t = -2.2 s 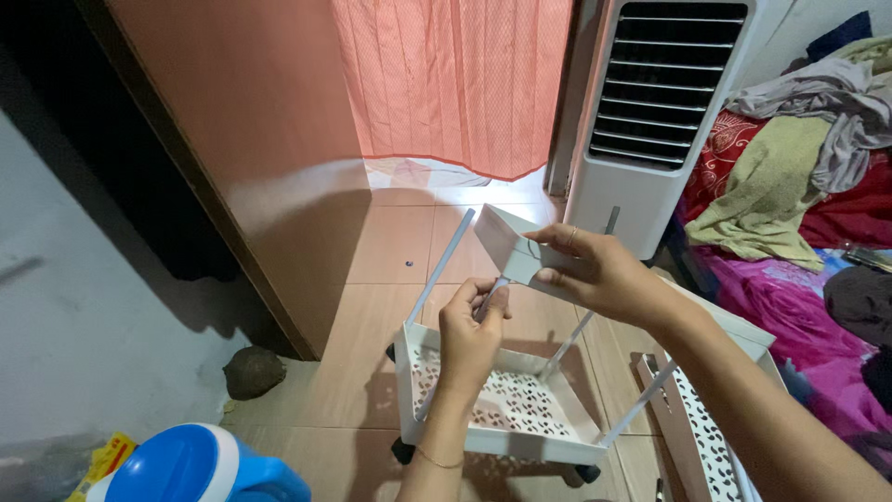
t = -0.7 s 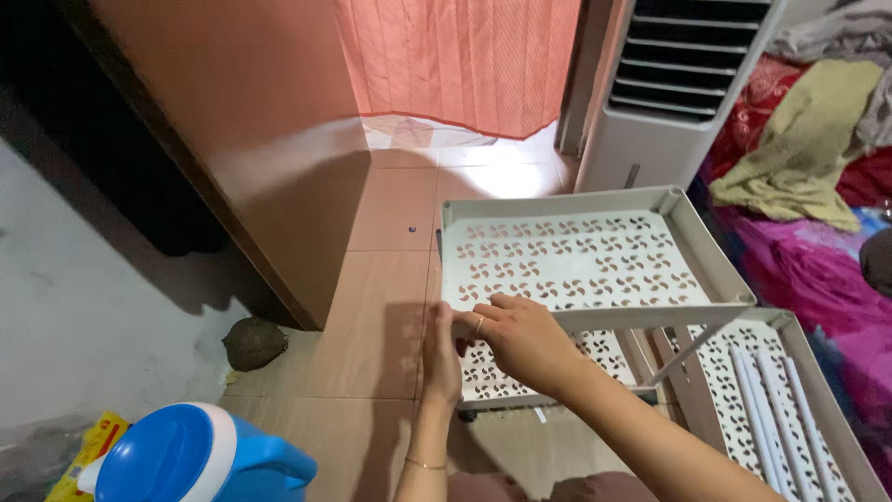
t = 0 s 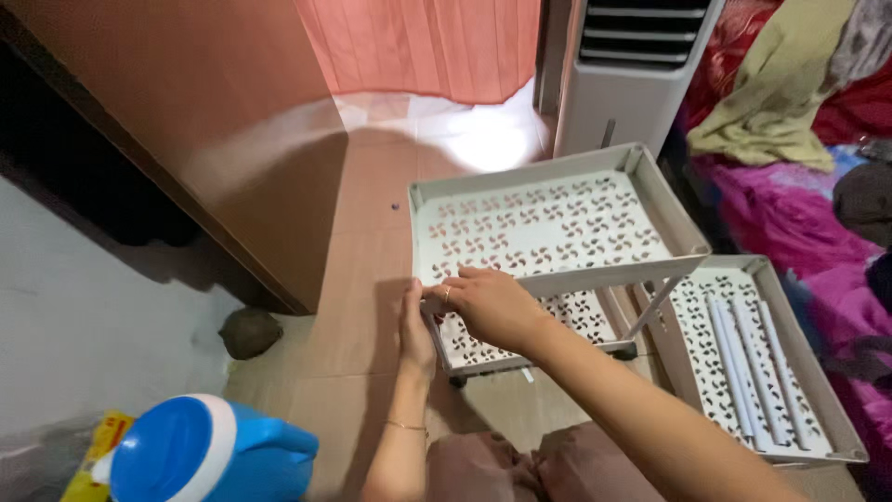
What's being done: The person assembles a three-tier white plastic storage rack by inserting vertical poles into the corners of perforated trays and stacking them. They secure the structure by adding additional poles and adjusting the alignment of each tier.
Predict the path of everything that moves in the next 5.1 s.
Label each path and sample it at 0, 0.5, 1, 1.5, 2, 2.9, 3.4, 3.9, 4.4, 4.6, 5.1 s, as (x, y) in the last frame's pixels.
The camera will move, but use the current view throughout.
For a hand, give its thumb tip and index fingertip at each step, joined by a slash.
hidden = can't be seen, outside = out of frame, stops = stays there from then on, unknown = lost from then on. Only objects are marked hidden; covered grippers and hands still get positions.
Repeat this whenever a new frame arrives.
white perforated plastic tray: (544, 227) (547, 241) (559, 240) (554, 233) (539, 235) (541, 236) (541, 238) (577, 242) (546, 255) (543, 243) (483, 230)
white wheeled rack base with four poles: (530, 332) (521, 335) (426, 312) (419, 305) (421, 308) (459, 320) (451, 322) (516, 331) (539, 325) (541, 315) (539, 309)
left hand: (410, 284)/(431, 297) (384, 254)/(403, 256) (416, 239)/(420, 223) (415, 234)/(419, 222) (417, 235)/(420, 223) (418, 237)/(421, 228) (412, 216)/(416, 229) (427, 225)/(431, 227) (430, 203)/(416, 188) (449, 195)/(414, 171) (615, 282)/(592, 280)
right hand: (460, 310)/(431, 302) (441, 207)/(430, 192) (425, 217)/(418, 202) (421, 215)/(412, 205) (422, 213)/(408, 208) (426, 219)/(410, 211) (411, 217)/(398, 203) (425, 221)/(412, 203) (593, 146)/(601, 143) (632, 150)/(617, 147) (603, 171)/(600, 160)

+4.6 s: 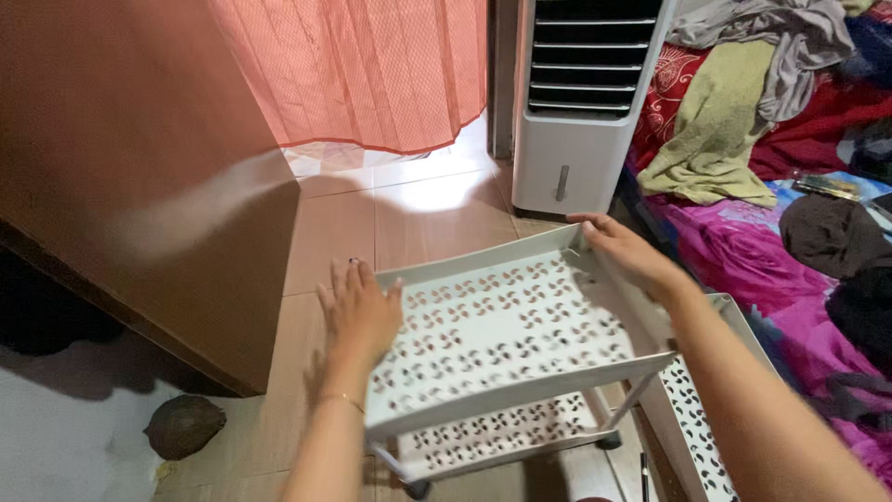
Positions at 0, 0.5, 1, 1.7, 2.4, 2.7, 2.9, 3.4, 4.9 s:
white perforated plastic tray: (505, 328) (440, 321) (490, 322) (505, 331) (484, 322) (492, 310) (470, 293) (477, 277) (440, 308)
white wheeled rack base with four poles: (502, 425) (484, 419) (496, 410) (516, 414) (502, 410) (517, 422) (546, 444) (599, 474) (481, 405)
left hand: (398, 282)/(360, 259) (581, 381)/(556, 378) (581, 388)/(563, 387) (587, 385)/(564, 387) (568, 371)/(546, 375) (572, 336)/(550, 344) (551, 267)/(515, 286) (527, 224)/(507, 258) (637, 294)/(549, 259)
right hand: (584, 227)/(569, 222) (558, 248)/(555, 235) (565, 399)/(539, 394) (557, 400)/(544, 393) (543, 382)/(516, 378) (552, 361)/(524, 366) (566, 313)/(532, 322) (566, 281)/(532, 290) (576, 325)/(543, 332)

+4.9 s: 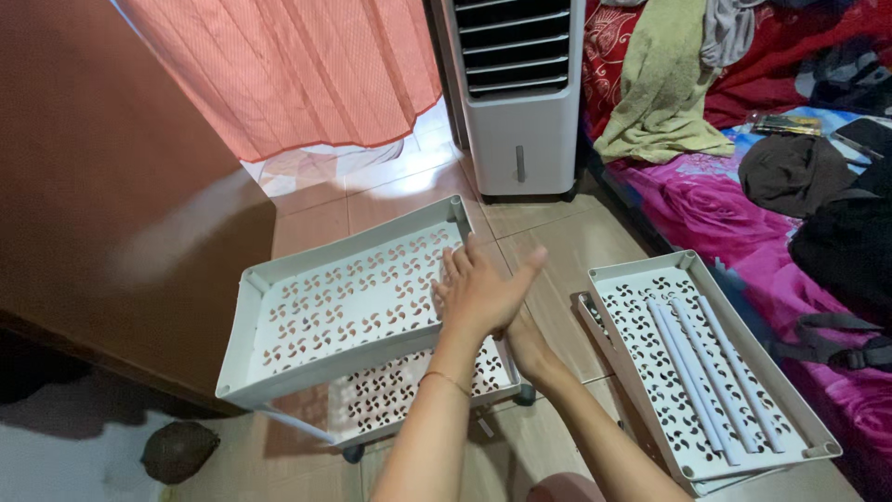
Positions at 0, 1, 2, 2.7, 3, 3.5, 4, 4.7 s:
white perforated plastic tray: (355, 303) (332, 336) (372, 291) (375, 285) (382, 287) (376, 287) (393, 307) (413, 357)
white wheeled rack base with four poles: (422, 388) (373, 420) (435, 405) (426, 398) (417, 404) (418, 379) (397, 412) (443, 436)
left hand: (540, 260)/(463, 238) (472, 337)/(445, 323) (451, 327)/(444, 324) (486, 303)/(449, 285) (495, 314)/(456, 286) (400, 381)/(400, 349) (371, 359)/(352, 352) (396, 398)/(365, 304)
right hand: (502, 297)/(481, 308) (445, 439)/(435, 424) (467, 342)/(451, 333) (471, 325)/(452, 320) (474, 341)/(459, 340) (398, 443)/(395, 423) (413, 349)/(442, 279) (428, 340)/(409, 257)

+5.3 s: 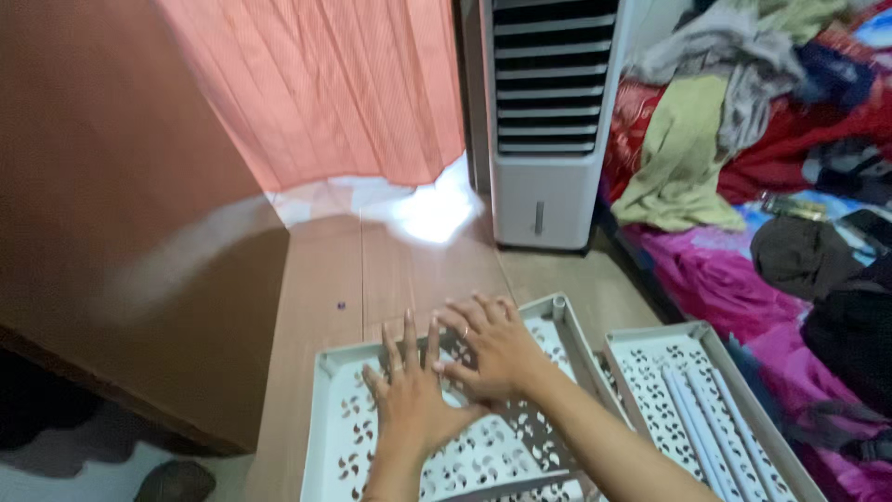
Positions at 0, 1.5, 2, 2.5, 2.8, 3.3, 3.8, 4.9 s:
white perforated plastic tray: (453, 411) (453, 411) (460, 395) (458, 402) (461, 406) (457, 392) (457, 402) (453, 380)
white plastic pole: (704, 435) (727, 436) (569, 284) (575, 279) (574, 282) (551, 222) (564, 250) (583, 322)
left hand: (497, 413)/(430, 317) outside/(559, 396) (460, 398)/(418, 355) (315, 349)/(324, 356) (316, 352)/(320, 356) (311, 310)/(287, 302) (334, 348)/(286, 328) (339, 403)/(279, 369)
right hand: (441, 370)/(442, 310) (717, 438)/(731, 440) (539, 283)/(555, 305) (560, 289)/(548, 313) (568, 289)/(549, 292) (519, 229)/(550, 243) (538, 244)/(563, 266) (558, 340)/(576, 309)

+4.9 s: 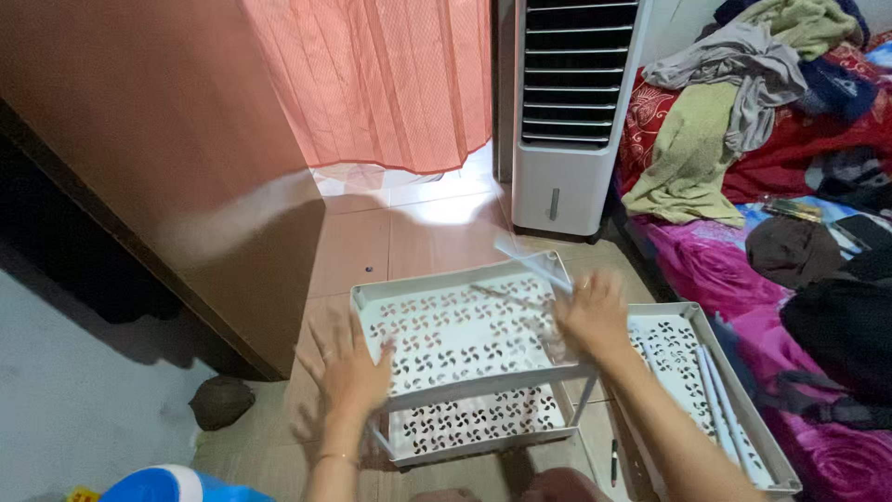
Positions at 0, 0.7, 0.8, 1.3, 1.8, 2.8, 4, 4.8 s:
white perforated plastic tray: (467, 332) (453, 342) (450, 342) (450, 343) (442, 342) (447, 340) (462, 327) (434, 317)
white wheeled rack base with four poles: (474, 421) (474, 421) (474, 421) (474, 421) (474, 421) (474, 421) (472, 405) (491, 399)
white plastic pole: (569, 289) (638, 258) (635, 267) (618, 272) (602, 304) (603, 288) (601, 308) (412, 354)
left hand: (385, 330)/(342, 304) (578, 379)/(566, 353) (570, 371)/(566, 357) (564, 370)/(565, 360) (558, 368)/(562, 354) (549, 376)/(557, 365) (545, 393)/(551, 381) (459, 384)/(448, 364)
right hand: (550, 303)/(566, 281) (623, 244)/(619, 289) (617, 252)/(618, 297) (595, 264)/(605, 301) (583, 290)/(592, 323) (638, 246)/(582, 255) (622, 251)/(582, 270) (668, 382)/(669, 370)

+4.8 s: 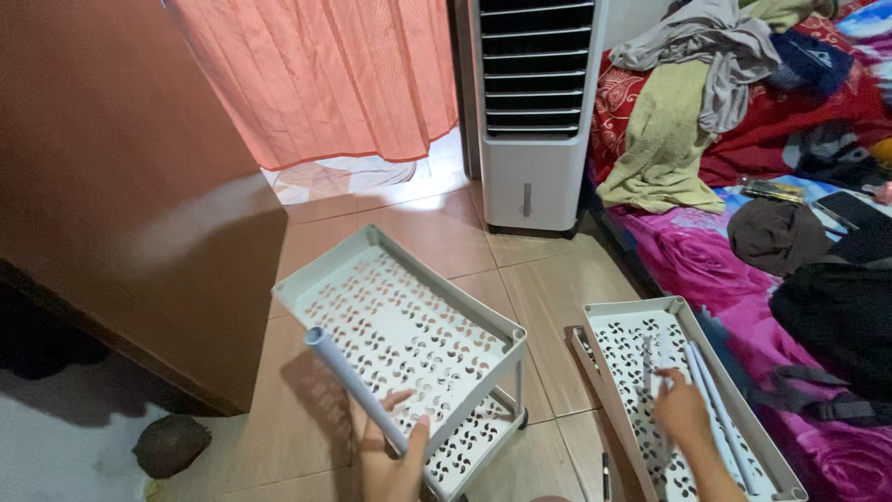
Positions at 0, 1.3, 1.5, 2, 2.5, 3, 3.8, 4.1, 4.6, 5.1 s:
white perforated plastic tray: (394, 335) (396, 319) (395, 319) (396, 317) stops
white wheeled rack base with four poles: (460, 439) (433, 436) stops
white plastic pole: (360, 395) (257, 333) stops
white plastic pole: (665, 390) (477, 282) (472, 294) (449, 317) (460, 305) (454, 312) (441, 323) (440, 327) (441, 338) (439, 334)
left hand: (421, 423)/(407, 400) (453, 399)/(443, 398) (451, 397)/(443, 397) (449, 396)/(442, 397) (447, 397)/(444, 399) (444, 399)/(439, 400) (446, 403)/(437, 401) stops
right hand: (662, 386)/(662, 370) (497, 261)/(470, 299) (480, 288)/(464, 324) (461, 314)/(464, 345) (470, 304)/(463, 339) (466, 301)/(444, 342) (467, 241)/(452, 297) (466, 250)/(453, 300) (433, 294)/(421, 301) (461, 263)/(445, 310)

